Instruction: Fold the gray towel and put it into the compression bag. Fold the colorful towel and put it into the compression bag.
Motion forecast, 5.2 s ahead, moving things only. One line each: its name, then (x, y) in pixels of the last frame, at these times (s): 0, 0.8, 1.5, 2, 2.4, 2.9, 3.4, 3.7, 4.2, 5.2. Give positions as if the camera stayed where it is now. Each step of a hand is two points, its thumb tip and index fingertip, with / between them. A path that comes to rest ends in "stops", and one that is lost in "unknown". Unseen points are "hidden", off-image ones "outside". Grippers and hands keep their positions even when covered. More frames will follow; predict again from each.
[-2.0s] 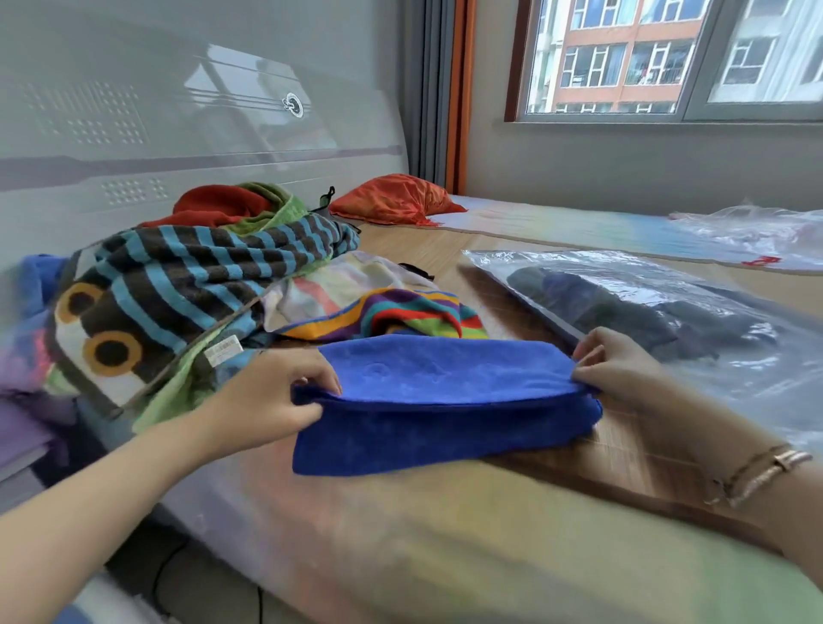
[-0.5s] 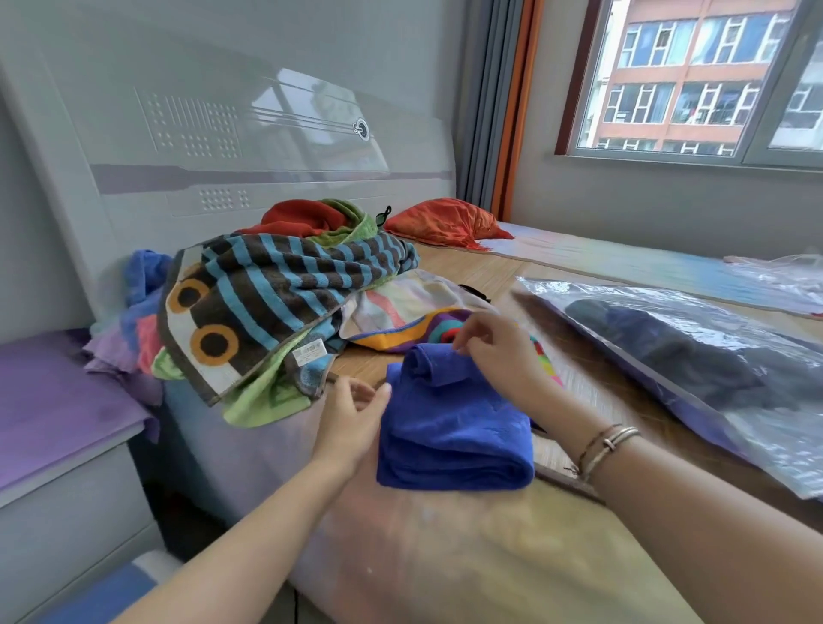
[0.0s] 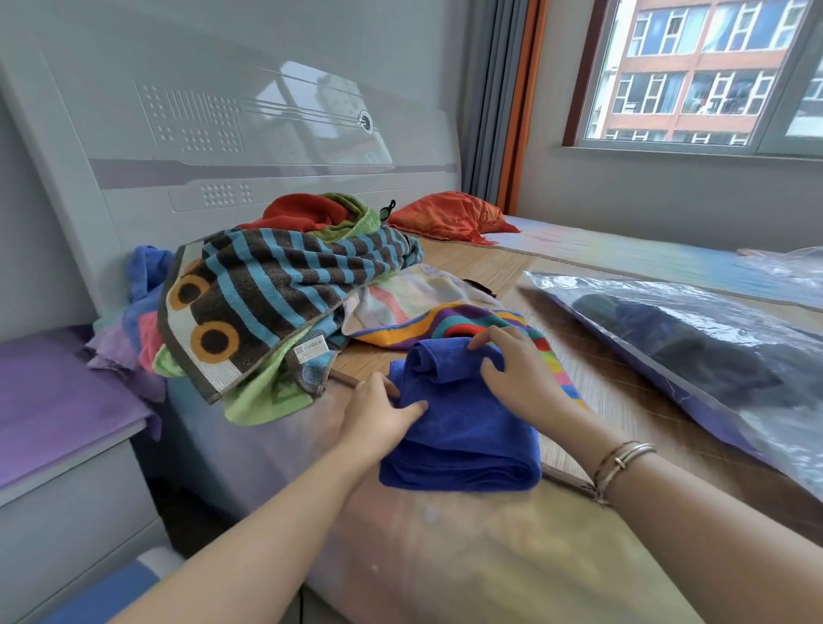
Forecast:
blue towel: (458, 422) (453, 426) outside outside outside outside (822, 449) (797, 386) outside outside
clear plastic compression bag: (701, 358) (701, 358) (701, 358) (701, 358) outside outside outside outside outside (779, 423)
left hand: (426, 397)/(395, 391) (428, 418)/(400, 423) outside outside outside (777, 395)/outside (805, 384)/outside (801, 344)/outside (804, 365)/outside (451, 429)/(482, 425)
right hand: (487, 361)/(469, 347) (431, 405)/(417, 366) outside/(804, 329) outside outside outside outside outside (758, 392)/(772, 367) (507, 429)/(511, 391)

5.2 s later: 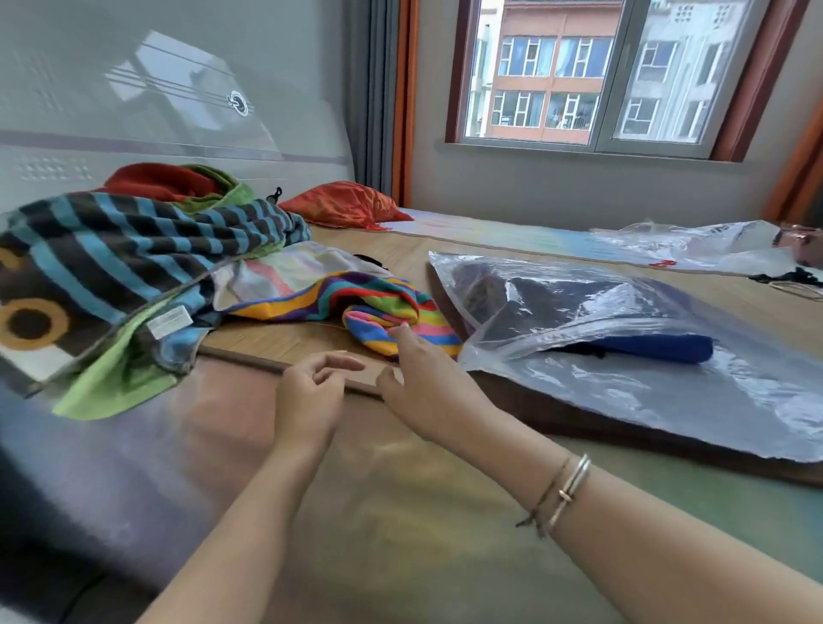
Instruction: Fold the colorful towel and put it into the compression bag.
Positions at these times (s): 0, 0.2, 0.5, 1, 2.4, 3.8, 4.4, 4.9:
colorful striped towel: (334, 293) (334, 293) (334, 293) (334, 293) (436, 373) (363, 453) (413, 453) (409, 462)
clear plastic compression bag: (624, 337) (624, 337) (594, 323) (639, 309) (649, 311) stops
left hand: (334, 379)/(364, 368) (323, 372)/(350, 354) (348, 354)/(364, 323) (389, 349)/(397, 328) (391, 340)/(379, 321) (326, 373)/(325, 363) (366, 384)/(328, 357) (306, 348)/(319, 374)
right hand: (387, 364)/(391, 332) (394, 326)/(424, 300) (441, 312)/(468, 297) (508, 317)/(525, 313) (440, 342)/(433, 336) (431, 377)/(430, 381) (511, 309)/(500, 334) (525, 344)/(520, 294)

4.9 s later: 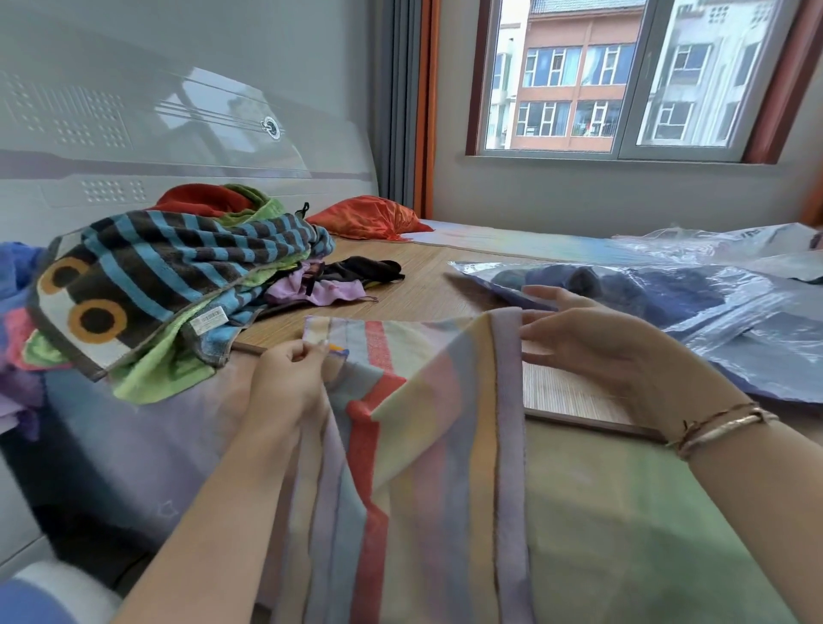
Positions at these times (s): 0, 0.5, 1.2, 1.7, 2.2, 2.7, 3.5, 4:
colorful striped towel: (418, 450) (404, 432) (431, 372) (437, 303) (423, 271) (425, 380) (437, 375) (480, 361)
left hand: (323, 339)/(333, 362) (293, 242)/(313, 254) (287, 208)/(308, 188) (317, 126)/(310, 151) (311, 251)/(307, 252) (304, 350)/(301, 360) (387, 307)/(390, 293) (484, 345)/(484, 334)
right hand: (517, 336)/(514, 291) (552, 296)/(552, 275) (601, 236)/(600, 225) (555, 175)/(543, 187) (553, 259)/(538, 266) (523, 358)/(523, 362) (507, 320)/(538, 337) (557, 292)/(552, 313)

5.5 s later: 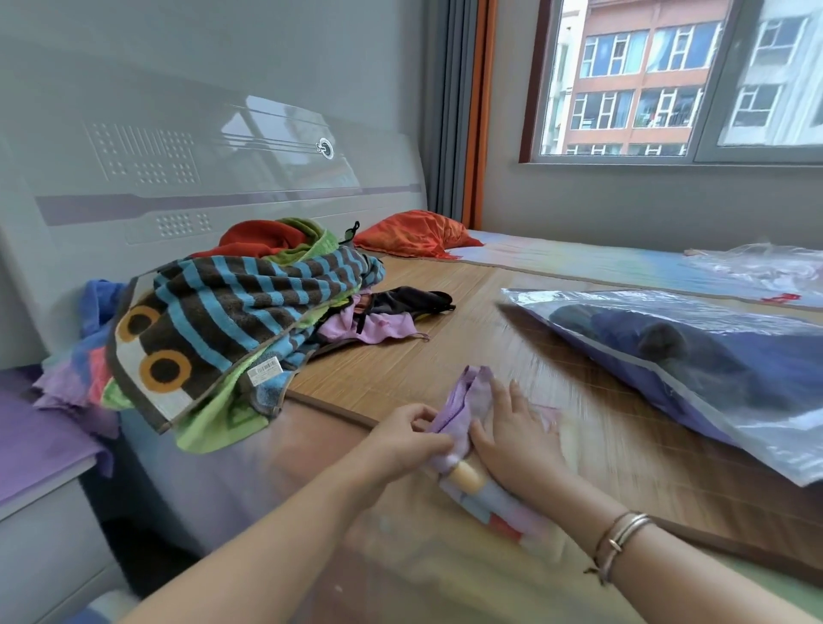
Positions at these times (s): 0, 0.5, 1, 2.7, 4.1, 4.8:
colorful striped towel: (491, 461) (609, 436) outside (625, 407) (623, 349) (604, 336)
clear plastic compression bag: (707, 360) (707, 360) (707, 360) (795, 389) (759, 391) (742, 405)
left hand: (449, 446)/(456, 430) (667, 392)/(687, 342) outside (596, 376)/(663, 279) (571, 397)/(642, 308) (574, 438)/(649, 369)
right hand: (472, 411)/(490, 365) (737, 413)/(742, 406) outside (606, 360)/(615, 370) (561, 356)/(563, 330) (616, 456)/(611, 424)

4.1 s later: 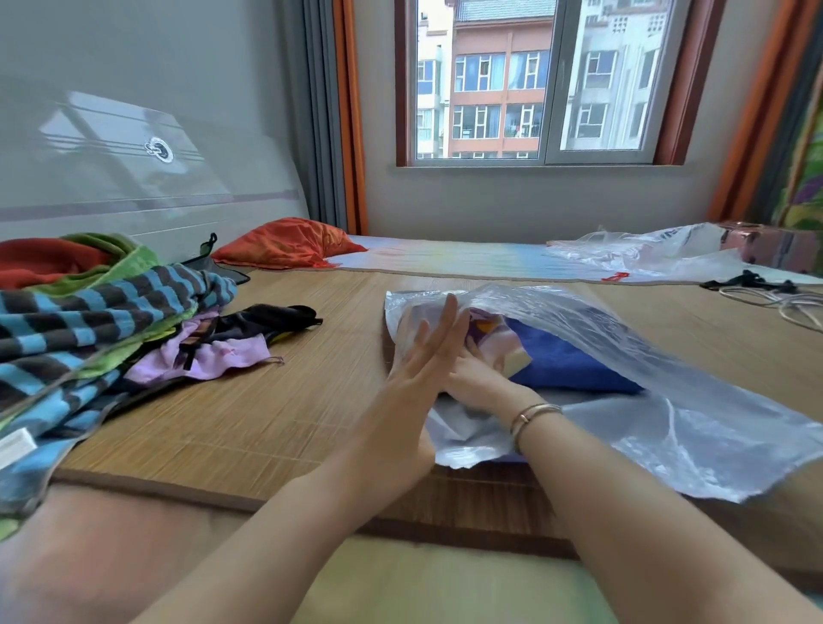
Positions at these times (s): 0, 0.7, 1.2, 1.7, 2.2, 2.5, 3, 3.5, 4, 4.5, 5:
colorful striped towel: (491, 342) (475, 334) stops
clear plastic compression bag: (579, 380) (571, 386) (570, 383) (527, 373) stops
blue and dark gray striped towel: (90, 322) (90, 322) (90, 322) (90, 322) (90, 322) outside (184, 412) (218, 488) (211, 512) (252, 540) (277, 566)
left hand: (406, 418)/(459, 307) (421, 461)/(478, 374) (436, 458)/(506, 385) (185, 536)/(246, 469) outside outside outside (138, 489)/(101, 454) (148, 468)/(130, 463) (220, 513)/(260, 510) (239, 520)/(261, 502)
right hand: (417, 363)/(421, 333) (471, 468)/(469, 430) (515, 475)/(500, 461) (326, 540)/(324, 543) (62, 413)/(47, 395) (45, 362)/(7, 364) (296, 376)/(285, 386) (311, 436)/(330, 453) (275, 423)/(298, 439) (301, 452)/(302, 448) (265, 519)/(278, 511)

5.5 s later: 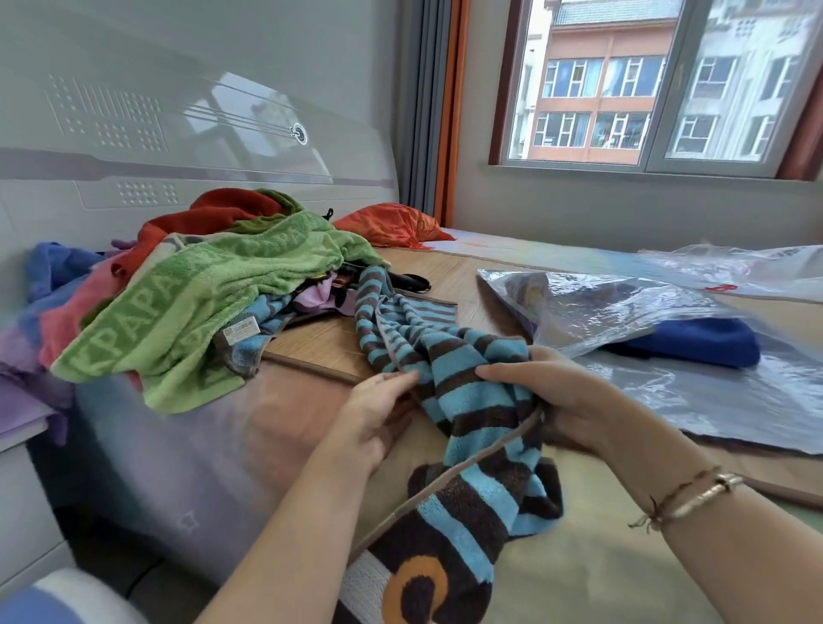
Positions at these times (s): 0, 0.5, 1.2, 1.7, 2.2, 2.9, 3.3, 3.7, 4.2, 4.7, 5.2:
blue and dark gray striped towel: (469, 425) (447, 344) (415, 397) (398, 362) (382, 396) (379, 404) (372, 396) (371, 395) (369, 395) (369, 390) (367, 382)
left hand: (421, 375)/(417, 377) (252, 146)/(226, 132) (227, 306)/(248, 252) (274, 222)/(279, 230) (451, 411)/(446, 388) (456, 420)/(450, 376) (451, 385)/(453, 377) (441, 368)/(430, 350) (463, 376)/(460, 398) (468, 419)/(456, 415) (444, 417)/(432, 402)
right hand: (476, 377)/(470, 370) (607, 195)/(602, 204) (602, 220)/(572, 175) (508, 239)/(513, 237) (502, 374)/(505, 383) (490, 438)/(505, 429) (483, 396)/(511, 415) (498, 366)/(494, 361) (462, 394)/(474, 386) (473, 396)/(497, 399) (480, 343)/(470, 335)

